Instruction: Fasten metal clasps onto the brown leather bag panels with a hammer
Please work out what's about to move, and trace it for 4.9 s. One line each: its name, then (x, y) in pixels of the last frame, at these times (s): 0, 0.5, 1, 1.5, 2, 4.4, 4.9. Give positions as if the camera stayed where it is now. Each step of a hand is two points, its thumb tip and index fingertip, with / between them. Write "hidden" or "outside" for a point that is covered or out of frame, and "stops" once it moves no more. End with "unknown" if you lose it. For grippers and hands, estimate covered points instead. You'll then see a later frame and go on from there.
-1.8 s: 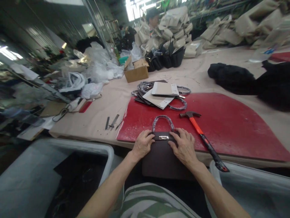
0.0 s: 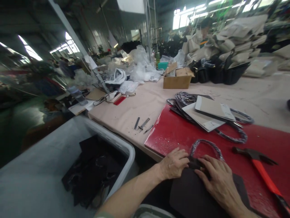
left hand: (187, 166)/(188, 162) (159, 134)/(161, 133) (139, 125)/(136, 126) (145, 127)/(141, 127) (147, 127)/(144, 128) unknown
right hand: (197, 168)/(198, 161) (190, 166)/(193, 154) (188, 166)/(188, 153) (187, 168)/(190, 152) (187, 170)/(188, 157) unknown

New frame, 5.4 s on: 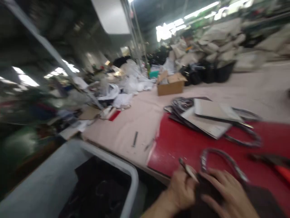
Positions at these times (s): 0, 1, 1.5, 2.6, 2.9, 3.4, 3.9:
brown leather bag panel with handle: (229, 207) outside outside outside outside outside outside
metal punch tool: (188, 171) (183, 170) (176, 168) (181, 174) (185, 182) (185, 186) (186, 189)
left hand: (201, 179)/(201, 176) (194, 180)/(194, 177) (188, 177)/(189, 175) (192, 184)/(193, 183) (196, 189)/(196, 187) (197, 191)/(197, 189) (197, 192)/(199, 190)
right hand: (195, 183)/(194, 168) (201, 201)/(201, 178) (199, 202)/(201, 177) (200, 199)/(200, 178) (201, 201)/(201, 178) stops

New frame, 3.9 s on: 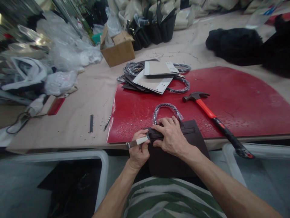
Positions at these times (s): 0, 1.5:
metal punch tool: (138, 142) (142, 134)

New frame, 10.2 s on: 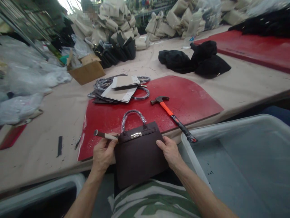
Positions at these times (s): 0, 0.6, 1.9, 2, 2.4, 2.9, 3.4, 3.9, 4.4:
brown leather bag panel with handle: (140, 154) (132, 154) (130, 147) (131, 148) (132, 148) (132, 148) (132, 144) (131, 141) (132, 141)
metal punch tool: (106, 136) (122, 127) (130, 136) (128, 134) (130, 133) (131, 135) (130, 139) (132, 144) (131, 141)
left hand: (116, 138)/(116, 135) (130, 130)/(130, 127) (138, 135)/(138, 132) (138, 134)/(138, 132) (140, 134)/(139, 131) (140, 134)/(139, 131) (140, 136)/(139, 132) stops
right hand: (156, 140)/(155, 141) (150, 143)/(150, 142) (145, 138)/(143, 126) (144, 139)/(143, 126) (144, 140)/(143, 126) (144, 140)/(143, 126) (145, 139)/(144, 125) (146, 137)/(144, 126) (145, 136)/(144, 126)

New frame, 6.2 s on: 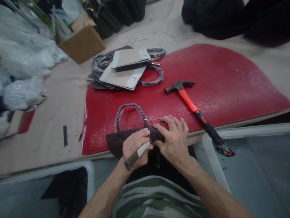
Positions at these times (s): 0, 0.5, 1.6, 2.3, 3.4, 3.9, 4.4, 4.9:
brown leather bag panel with handle: (138, 145) (139, 147) (141, 160) (144, 157) (147, 157) (141, 157) (135, 156) (136, 154)
metal punch tool: (138, 154) (139, 158) (145, 131) (148, 125) (151, 128) (153, 127) (165, 124) (162, 124)
claw hammer with orange and black handle: (197, 113) (197, 113) (197, 113) (199, 116) (196, 122) (181, 112) stops
left hand: (152, 145)/(150, 140) (152, 147)/(151, 142) (152, 136)/(152, 133) (154, 131)/(155, 127) (156, 131)/(158, 130) (155, 132)/(159, 129) (148, 136)/(149, 119) (156, 137)/(154, 121)
right hand: (157, 137)/(154, 126) (158, 137)/(154, 126) (190, 134)/(193, 124) (199, 128)/(202, 117) (187, 117)/(187, 118) (150, 134)/(152, 127) (161, 123)/(163, 126) (156, 124)/(157, 127)

